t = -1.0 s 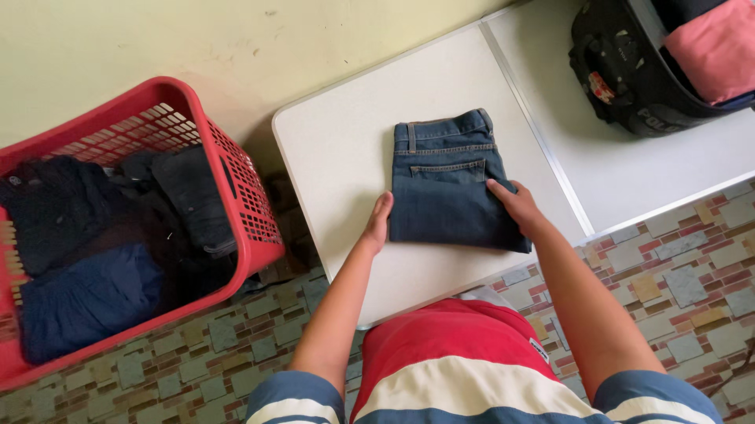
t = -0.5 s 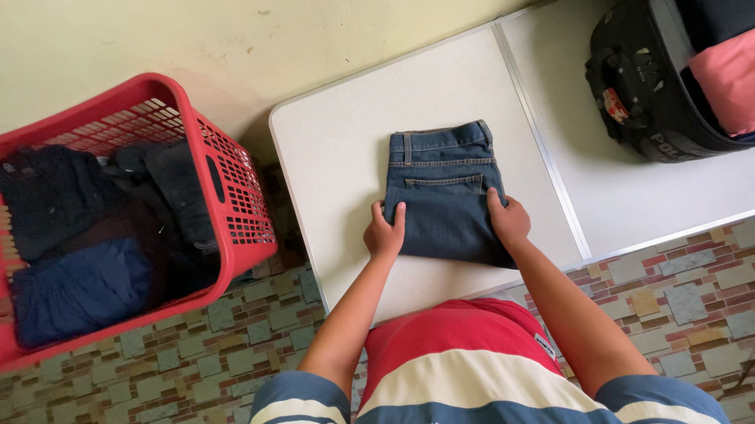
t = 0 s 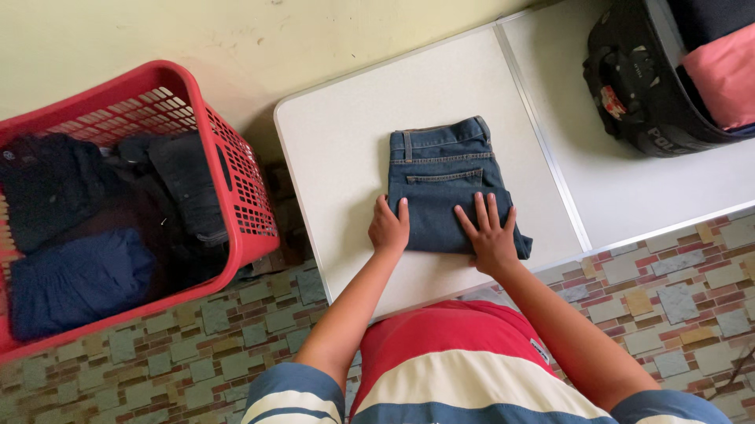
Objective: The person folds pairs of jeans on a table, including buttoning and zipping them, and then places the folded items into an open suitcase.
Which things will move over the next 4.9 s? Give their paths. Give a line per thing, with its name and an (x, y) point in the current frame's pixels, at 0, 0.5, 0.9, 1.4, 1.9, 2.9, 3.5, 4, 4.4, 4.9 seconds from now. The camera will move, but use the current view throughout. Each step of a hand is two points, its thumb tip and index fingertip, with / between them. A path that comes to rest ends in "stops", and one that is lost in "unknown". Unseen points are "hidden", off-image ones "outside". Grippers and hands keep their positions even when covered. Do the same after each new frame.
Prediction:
folded blue jeans: (448, 191) (450, 189) (451, 192) (436, 176) (437, 179) (438, 235) (431, 236) (442, 236) (464, 226) (564, 186)
left hand: (405, 200)/(384, 194) (417, 222)/(426, 193) (412, 205)/(417, 180) (381, 152)/(375, 159) (374, 166)/(364, 167) (455, 222)/(436, 187) (406, 234)/(370, 240) (408, 228)/(390, 231) (422, 189)/(412, 196) (499, 142)/(494, 149)
right hand: (471, 264)/(457, 207) (478, 239)/(460, 208) (499, 202)/(486, 179) (453, 164)/(460, 140) (440, 160)/(456, 145) (447, 191)/(448, 170) (460, 179)/(464, 170) (473, 186)/(477, 201) (525, 182)/(518, 187) (656, 162)/(641, 163)

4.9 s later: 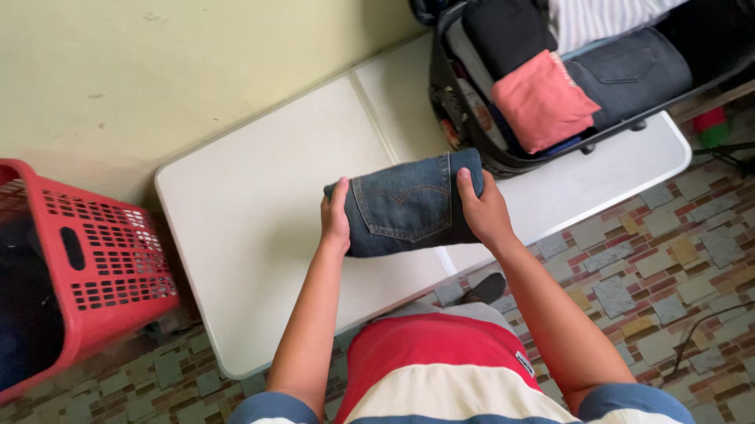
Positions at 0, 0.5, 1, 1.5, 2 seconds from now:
folded blue jeans: (407, 205) (553, 124) (656, 55) (573, 97) (574, 91)
left hand: (340, 177)/(350, 181) (479, 91)/(472, 94) (599, 33)/(572, 43) (514, 71)/(497, 89) (516, 80)/(499, 85)
right hand: (463, 172)/(468, 172) (662, 72)/(623, 94) outside/(710, 20) (626, 40)/(623, 56) (614, 51)/(615, 33)

